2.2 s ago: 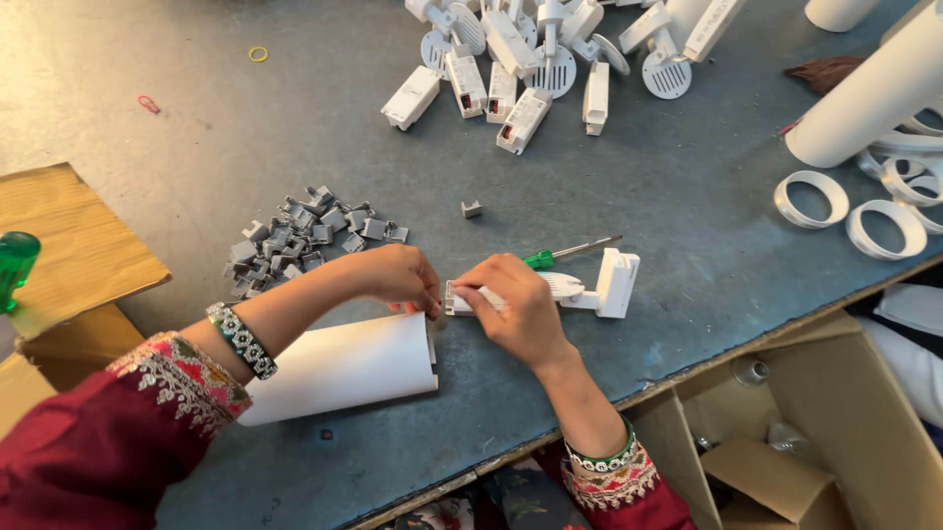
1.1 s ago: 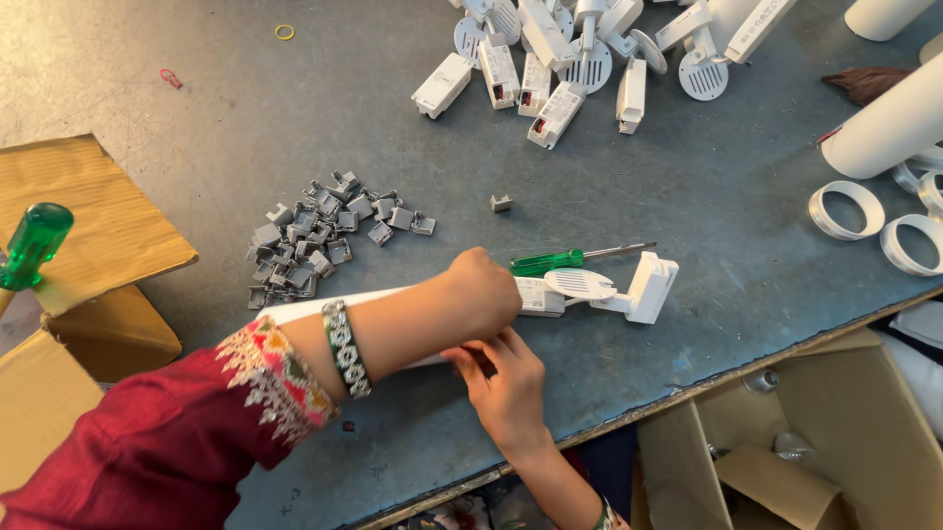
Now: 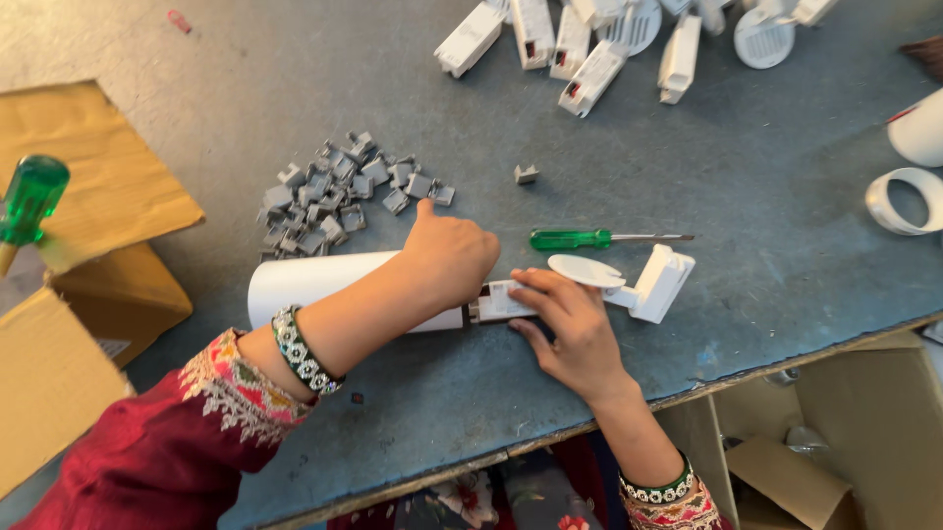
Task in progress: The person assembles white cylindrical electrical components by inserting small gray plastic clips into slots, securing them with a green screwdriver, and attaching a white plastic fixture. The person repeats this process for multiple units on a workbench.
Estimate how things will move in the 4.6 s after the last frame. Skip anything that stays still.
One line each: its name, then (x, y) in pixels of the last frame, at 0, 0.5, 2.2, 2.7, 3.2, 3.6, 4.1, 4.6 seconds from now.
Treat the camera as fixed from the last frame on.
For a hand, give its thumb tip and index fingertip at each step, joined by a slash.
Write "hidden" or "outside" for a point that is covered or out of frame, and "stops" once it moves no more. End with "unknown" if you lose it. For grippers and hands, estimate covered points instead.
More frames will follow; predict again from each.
white fixture with driver box and vented disc: (578, 291) (583, 281) (564, 277) (572, 272) (571, 286) (586, 295) stops
white cylindrical housing: (355, 294) (365, 299) hidden (365, 302) (374, 316) (364, 311) (372, 306) (372, 302)
right hand: (516, 322)/(515, 291) (495, 292)/(498, 272) (484, 265)/(485, 259) (485, 277)/(487, 272) (484, 320)/(487, 281) (492, 326)/(501, 282) (490, 298)/(495, 286) (491, 296)/(494, 280)

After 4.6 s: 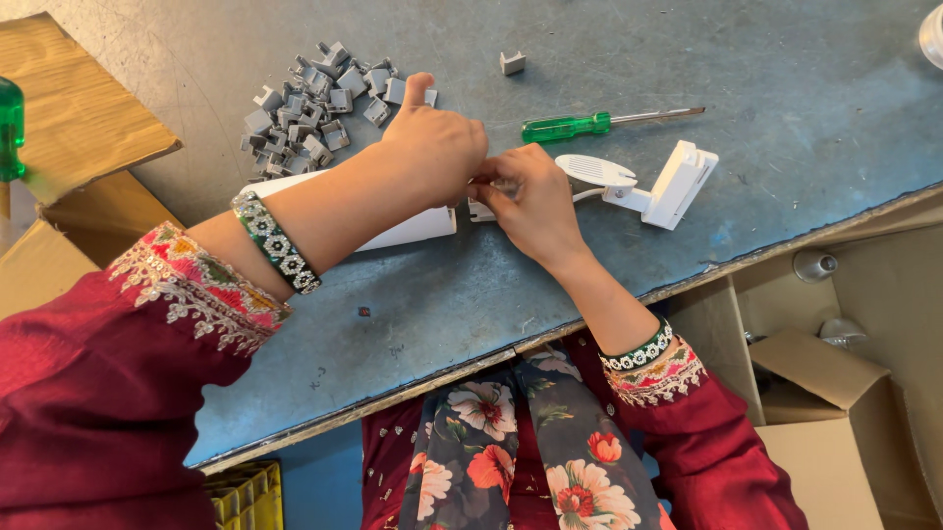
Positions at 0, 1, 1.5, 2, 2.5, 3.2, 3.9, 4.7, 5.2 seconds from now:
green-handled screwdriver: (601, 122) (601, 122) (601, 122) (572, 140) (562, 163) (526, 134) (522, 134) (496, 138) (526, 133)
white fixture with driver box and vented disc: (589, 188) (590, 194) (562, 202) (562, 202) (550, 205) (544, 203) (548, 208) (565, 213) (552, 212)
left hand: (456, 192)/(452, 156) (438, 184)/(448, 172) (448, 190)/(454, 183) (450, 194)/(455, 186) (460, 192)/(469, 191) (459, 190)/(465, 191) (457, 199)/(462, 192) (458, 204)/(462, 196) (451, 206)/(457, 195)
right hand: (474, 192)/(476, 172) (517, 226)/(509, 188) (554, 177)/(547, 149) (556, 146)/(551, 116) (575, 146)/(615, 84) (501, 140)/(562, 61) (500, 145)/(547, 62) (478, 147)/(501, 71) (516, 134)/(571, 60)

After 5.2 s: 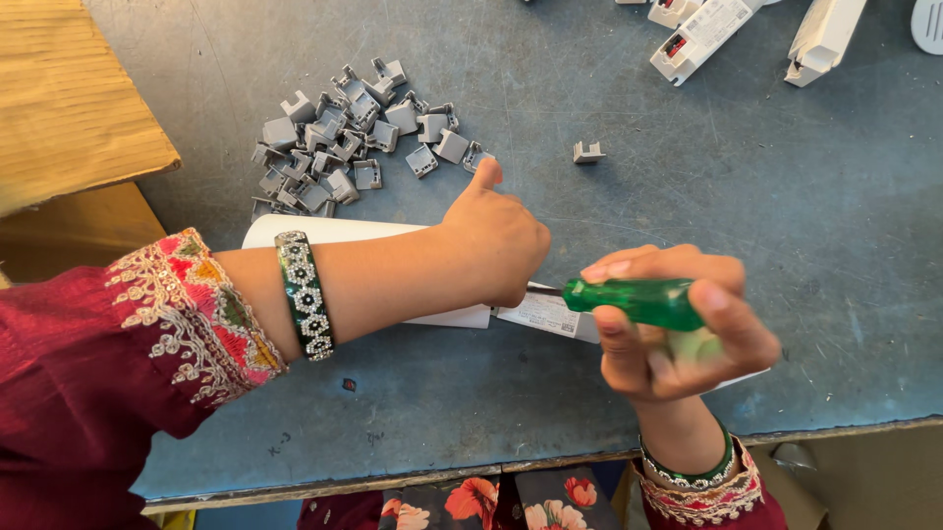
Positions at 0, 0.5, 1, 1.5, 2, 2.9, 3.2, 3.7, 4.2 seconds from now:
green-handled screwdriver: (614, 299) (587, 306) (615, 305) (577, 313) (569, 312) (588, 315) (591, 327) (588, 322) (756, 304)
white fixture with driver box and vented disc: (595, 328) (576, 326) (594, 326) (574, 323) (564, 319) (570, 323) (566, 321) (609, 331) (600, 315)
left hand: (484, 286)/(493, 272) (485, 281)/(496, 268) (491, 283)/(499, 271) (498, 280)/(501, 264) (497, 279)/(502, 264) (493, 271)/(504, 261) (493, 274)/(516, 239) (499, 272)/(520, 243) (523, 248)/(521, 249)
right hand: (608, 312)/(719, 287) (579, 325)/(663, 299) (605, 330)/(706, 297) (571, 338)/(654, 311) (559, 331)/(632, 308) (567, 319)/(652, 305) (560, 325)/(646, 313) (556, 313)/(643, 301) (714, 277)/(845, 263)

